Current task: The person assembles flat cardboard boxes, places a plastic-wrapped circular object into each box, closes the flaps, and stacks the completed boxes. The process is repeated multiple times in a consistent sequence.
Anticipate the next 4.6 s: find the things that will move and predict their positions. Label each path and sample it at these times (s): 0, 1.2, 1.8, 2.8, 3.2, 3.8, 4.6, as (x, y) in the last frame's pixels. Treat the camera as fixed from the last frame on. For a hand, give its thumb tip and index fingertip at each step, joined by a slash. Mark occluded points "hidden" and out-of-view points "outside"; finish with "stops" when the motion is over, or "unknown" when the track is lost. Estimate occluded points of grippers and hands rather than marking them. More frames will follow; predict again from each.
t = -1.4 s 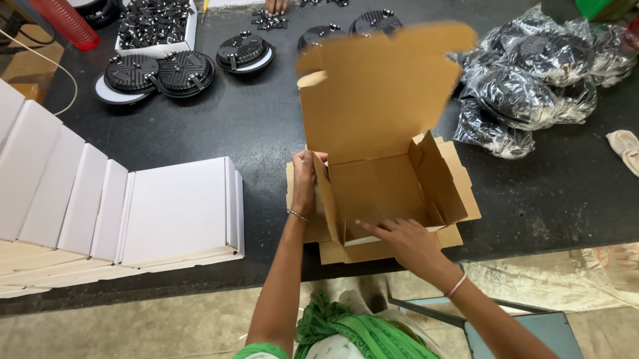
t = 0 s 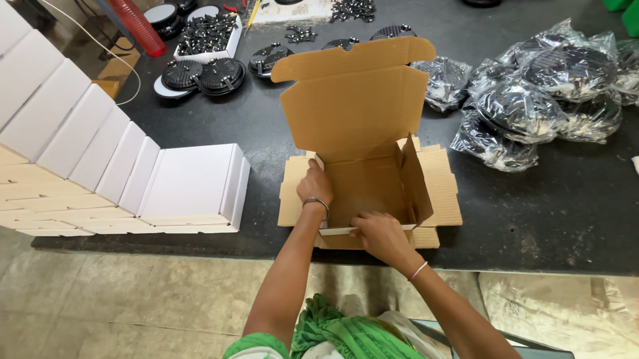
plastic-wrapped round black light: (516, 113) (516, 113) (516, 113) (516, 113) (516, 113) (505, 107) (496, 113)
left hand: (319, 174)/(314, 166) (321, 197)/(311, 170) (426, 219)/(408, 155) (396, 183)/(415, 169) (406, 180)/(411, 182) (333, 212)/(338, 198) (286, 207)/(288, 198)
right hand: (355, 233)/(358, 231) (443, 173)/(436, 166) (435, 188)/(431, 179) (403, 205)/(419, 199) (405, 204)/(415, 201) (503, 152)/(517, 121) (497, 136)/(520, 113)

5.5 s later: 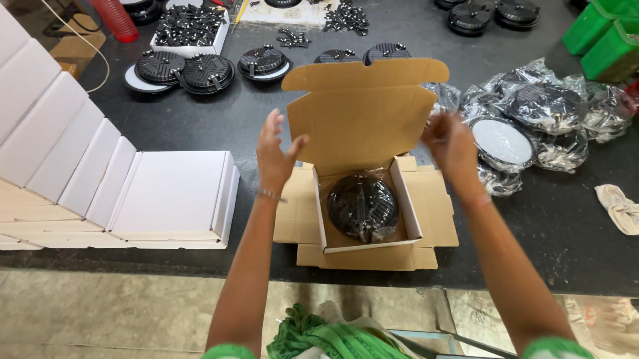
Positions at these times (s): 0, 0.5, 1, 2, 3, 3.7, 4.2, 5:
white and brown cardboard box: (363, 199) (363, 198) (360, 212) (366, 169) (367, 163) (369, 167) (366, 166) (365, 162)
left hand: (305, 137)/(278, 113) (326, 139)/(313, 111) (321, 264)/(320, 220) (312, 137)/(311, 133) (317, 114)/(314, 120) (321, 117)/(316, 121) (327, 169)/(317, 119) (315, 163)/(314, 164)
right hand: (417, 141)/(425, 130) (414, 152)/(415, 124) (413, 257)/(403, 214) (443, 147)/(438, 140) (431, 139)/(428, 120) (439, 148)/(434, 127) (427, 169)/(431, 130) (419, 165)/(422, 154)

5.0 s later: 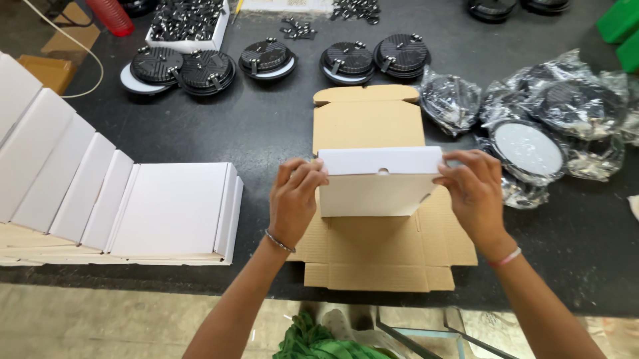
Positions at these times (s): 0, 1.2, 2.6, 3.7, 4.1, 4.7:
white and brown cardboard box: (377, 182) (177, 191) (158, 199) stops
left hand: (322, 176)/(321, 179) (162, 292)/(131, 281) (292, 257)/(275, 240) (383, 266)/(354, 224) (323, 190)/(324, 193) (342, 194)/(335, 176)
right hand: (436, 178)/(440, 166) (233, 179)/(243, 163) (452, 231)/(487, 220) (372, 257)/(392, 220) (431, 190)/(422, 188) (393, 197)/(396, 179)

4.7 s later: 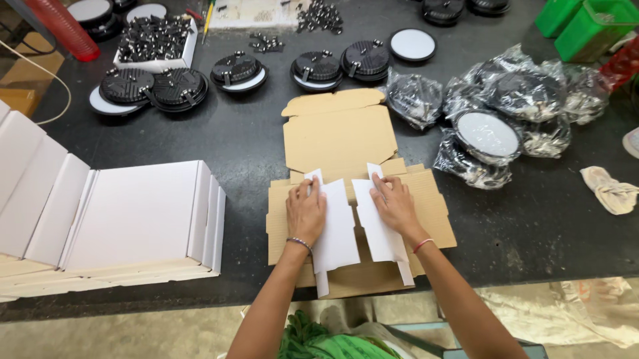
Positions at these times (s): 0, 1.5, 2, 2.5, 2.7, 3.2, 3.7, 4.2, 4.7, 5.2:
left hand: (323, 196)/(315, 179) (317, 298)/(334, 256) (253, 230)/(257, 214) (290, 166)/(310, 171) (287, 179)/(307, 189) (308, 193)/(300, 188) (315, 214)/(295, 195) (299, 222)/(286, 197) (376, 221)/(349, 178) (411, 241)/(394, 185)
right hand: (373, 193)/(373, 176) (378, 316)/(378, 293) (383, 265)/(368, 258) (381, 267)/(367, 260) (383, 273)/(366, 263) (359, 274)/(325, 262) (350, 273)/(345, 259) (345, 273)/(342, 265) (447, 208)/(441, 204) (421, 209)/(404, 204)

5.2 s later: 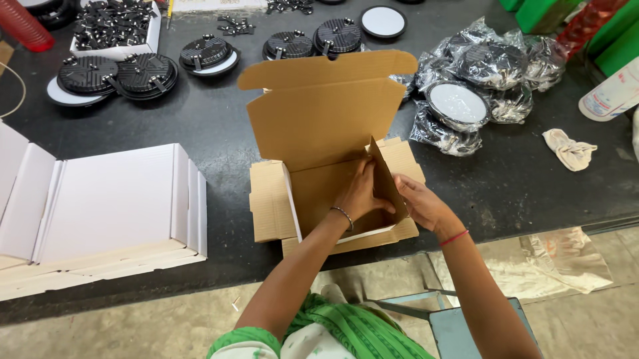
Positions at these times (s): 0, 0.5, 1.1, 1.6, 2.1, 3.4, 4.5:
white and brown cardboard box: (334, 194) (333, 198) (334, 205) (328, 196) (328, 196) (338, 175) (335, 139)
plastic-wrapped round black light: (457, 104) (457, 104) (457, 104) (456, 101) (373, 156) hidden hidden
left hand: (393, 212)/(373, 160) (350, 181)/(354, 158) (371, 173)/(375, 175) (316, 200)/(322, 183) (233, 193)/(232, 183) (278, 166)/(291, 164) (291, 126)/(274, 117)
right hand: (400, 179)/(384, 177) (366, 197)/(379, 181) (375, 194)/(388, 189) (453, 117)/(453, 113) (401, 124)/(397, 128) (390, 164)/(376, 153) (394, 123)/(392, 103)

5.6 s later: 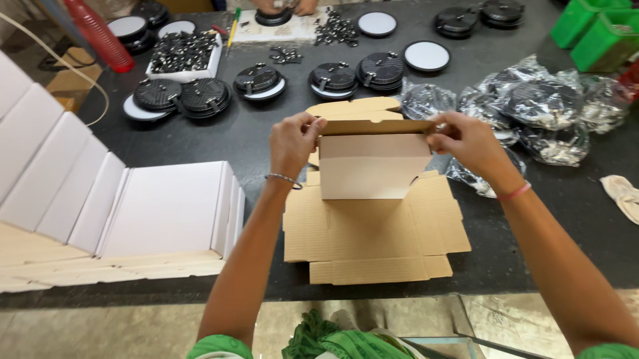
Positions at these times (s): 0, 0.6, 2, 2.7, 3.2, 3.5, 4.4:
white and brown cardboard box: (372, 163) (372, 163) (384, 170) (173, 189) (148, 201) stops
left hand: (325, 119)/(320, 125) (319, 114)/(320, 118) (348, 176)/(327, 157) (178, 263)/(110, 266) (218, 242)/(166, 233) (282, 261)/(258, 244) (321, 262)/(314, 246)
right hand: (431, 137)/(429, 123) (436, 144)/(431, 129) (465, 147)/(443, 150) (227, 173)/(241, 155) (230, 183)/(230, 166) (384, 211)/(405, 192) (442, 241)/(442, 229)

